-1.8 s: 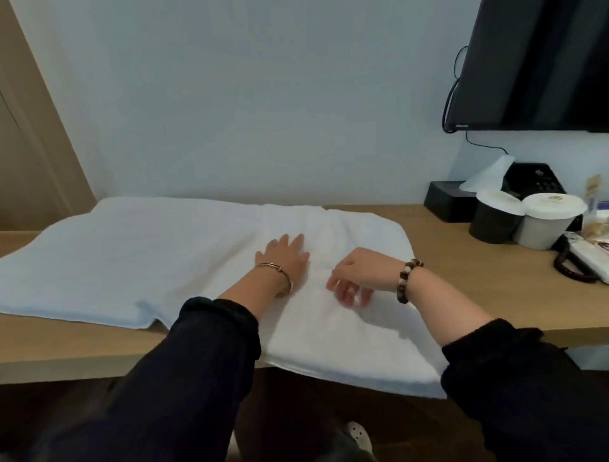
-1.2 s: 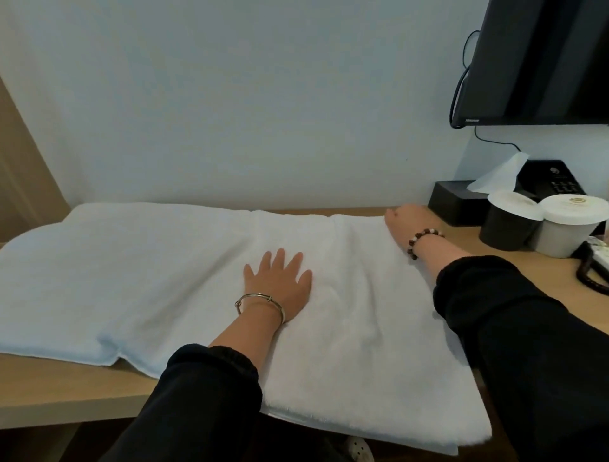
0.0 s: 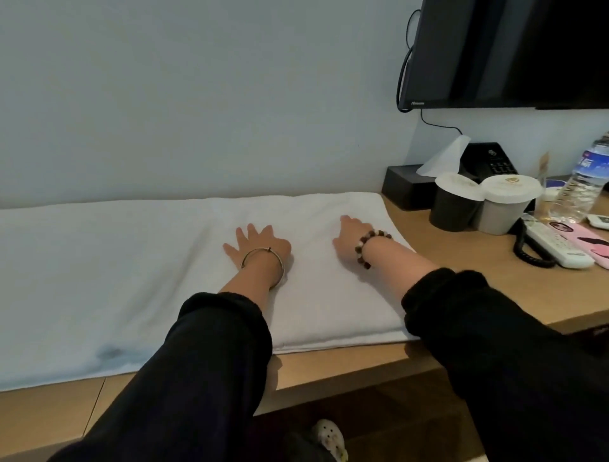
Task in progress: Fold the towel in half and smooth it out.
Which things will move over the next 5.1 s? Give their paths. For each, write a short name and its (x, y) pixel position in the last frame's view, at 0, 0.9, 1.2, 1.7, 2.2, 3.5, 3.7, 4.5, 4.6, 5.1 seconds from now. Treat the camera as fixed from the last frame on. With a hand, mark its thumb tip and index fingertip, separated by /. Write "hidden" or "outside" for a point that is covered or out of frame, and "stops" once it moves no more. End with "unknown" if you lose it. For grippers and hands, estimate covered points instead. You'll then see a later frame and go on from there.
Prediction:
white towel: (186, 271) (197, 269) (201, 269) (203, 272) (187, 271) (137, 278) (151, 281) (192, 272) (191, 271) (172, 284)
left hand: (270, 245)/(265, 224) (144, 327)/(143, 283) (135, 332)/(162, 292) (69, 349)/(85, 298) outside/(40, 307) outside (11, 333)/(25, 302) (169, 306)/(173, 274) (168, 309)/(174, 278) (246, 285)/(247, 261)
right hand: (340, 240)/(347, 222) (238, 289)/(239, 267) (238, 287)/(241, 262) (234, 284)/(245, 282) (175, 301)/(181, 273) (77, 313)/(68, 287) (74, 336)/(56, 313) (230, 292)/(226, 267) (286, 269)/(288, 246) (296, 288)/(293, 261)

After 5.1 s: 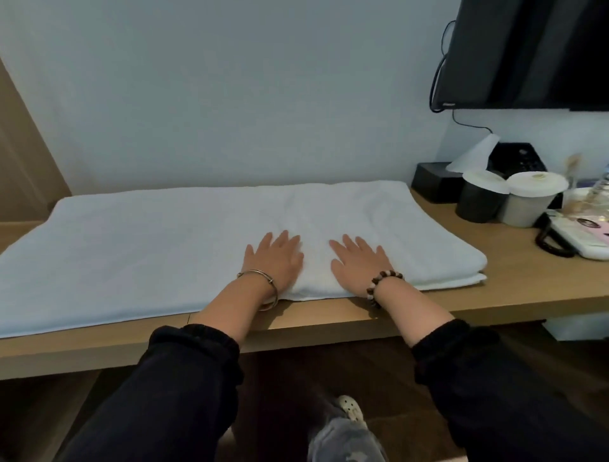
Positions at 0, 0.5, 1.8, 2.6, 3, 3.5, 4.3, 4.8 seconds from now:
white towel: (238, 246) (250, 245) (247, 248) (249, 247) (248, 249) (268, 260) stops
left hand: (295, 250)/(295, 234) (323, 274)/(326, 249) (329, 289)/(333, 257) (313, 267)/(311, 246) (287, 264)/(280, 241) (273, 245)/(265, 225) stops
right hand: (335, 257)/(332, 237) (388, 262)/(378, 246) (458, 280)/(434, 254) (381, 261)/(377, 243) (351, 248)/(346, 246) (294, 235)/(292, 223) (384, 210)/(389, 202) (356, 210)/(372, 200)

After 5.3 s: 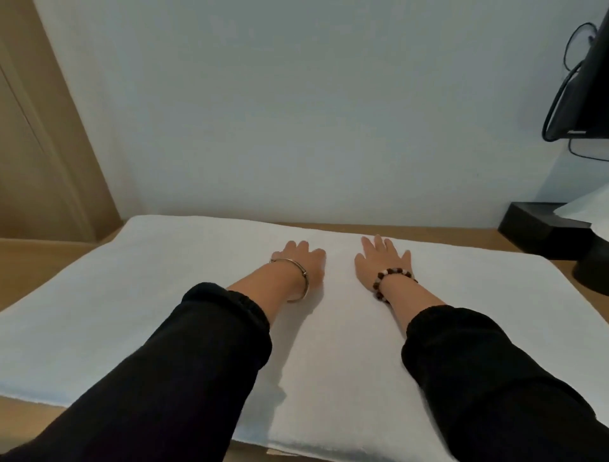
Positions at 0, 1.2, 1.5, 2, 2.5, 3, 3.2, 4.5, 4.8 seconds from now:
white towel: (324, 314) (310, 298) (290, 300) (277, 313) (272, 343) (277, 337) (274, 337) (383, 336) (391, 343)
left hand: (317, 269)/(319, 258) (194, 287)/(189, 265) (63, 309)/(50, 292) (38, 359)/(61, 325) (26, 424)/(47, 366) outside outside (282, 349)/(318, 300) (308, 416)/(346, 365)
right hand: (361, 253)/(364, 236) (238, 286)/(243, 263) (225, 295)/(232, 271) (200, 322)/(202, 296) outside/(147, 364) (136, 399)/(149, 353) (142, 381)/(136, 347) (388, 287)/(381, 286) (386, 289)/(380, 289)

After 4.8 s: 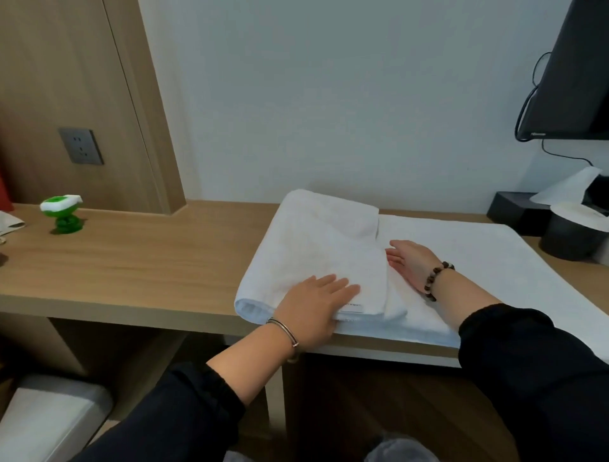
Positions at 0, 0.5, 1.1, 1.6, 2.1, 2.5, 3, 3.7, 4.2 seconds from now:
white towel: (390, 274) (367, 286) (339, 302) (344, 301) (341, 304) (345, 303) (344, 305) (346, 306) (338, 304)
left hand: (334, 309)/(359, 280) (250, 252)/(272, 245) (297, 269)/(302, 246) (309, 250)/(307, 243) (301, 257)/(295, 261) (301, 256)/(294, 260) (293, 261)/(297, 265) (293, 266)/(299, 264) (272, 255)/(270, 265)
right hand: (389, 243)/(385, 246) (369, 266)/(377, 279) (375, 261)/(376, 269) (388, 254)/(379, 244) (389, 251)/(386, 251) (407, 258)/(402, 263) (412, 253)/(402, 258) (419, 248)/(428, 262) (352, 253)/(354, 236)

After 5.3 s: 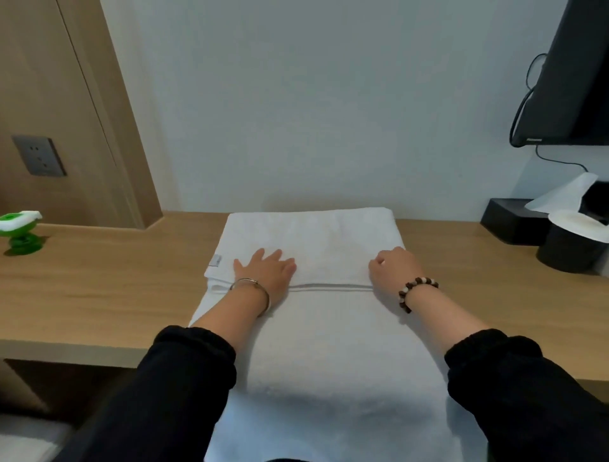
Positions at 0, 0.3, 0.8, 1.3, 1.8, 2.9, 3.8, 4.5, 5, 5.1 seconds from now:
white towel: (324, 322) (274, 324) (255, 319) (270, 308) (306, 305) (338, 296) (340, 286) (332, 307) (340, 264) (344, 262)
left hand: (285, 266)/(293, 259) (289, 257)/(281, 250) (303, 265)/(299, 241) (320, 271)/(329, 252) (365, 267)/(372, 251) (312, 256)/(302, 230) (271, 198)/(294, 179) (271, 299)/(284, 270) (283, 251)/(298, 234) (272, 233)/(292, 215)
right hand: (378, 259)/(380, 272) (336, 276)/(344, 295) (376, 252)/(374, 241) (394, 250)/(388, 254) (454, 264)/(455, 272) (371, 242)/(358, 217) (411, 193)/(398, 187) (392, 302)/(369, 273) (399, 238)/(381, 218) (411, 216)/(391, 198)

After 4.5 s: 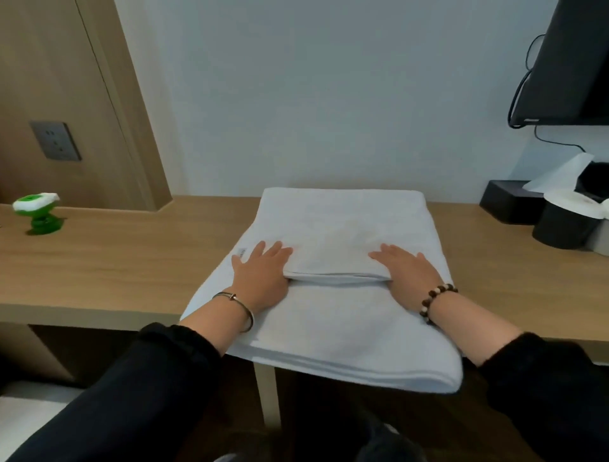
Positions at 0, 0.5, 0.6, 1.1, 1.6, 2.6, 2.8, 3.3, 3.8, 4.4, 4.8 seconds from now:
white towel: (335, 278) (343, 241) (346, 237) (339, 252) (343, 237) (345, 242) (345, 244) (352, 244) stops
left hand: (278, 271)/(290, 245) (288, 228)/(302, 213) (278, 210)/(297, 193) (254, 281)/(284, 255) (279, 274)/(301, 245) (283, 280)/(309, 255) (291, 285)/(316, 260) (313, 294)/(311, 269) (299, 297)/(304, 282) (285, 309)/(301, 295) (279, 302)/(295, 287)
right hand: (391, 274)/(370, 247) (398, 215)/(382, 197) (410, 193)/(391, 176) (399, 294)/(371, 265) (429, 249)/(401, 219) (446, 292)/(406, 262) (446, 295)/(404, 265) (409, 284)/(396, 261) (356, 288)/(340, 270) (357, 282)/(351, 279) (382, 316)/(372, 302)

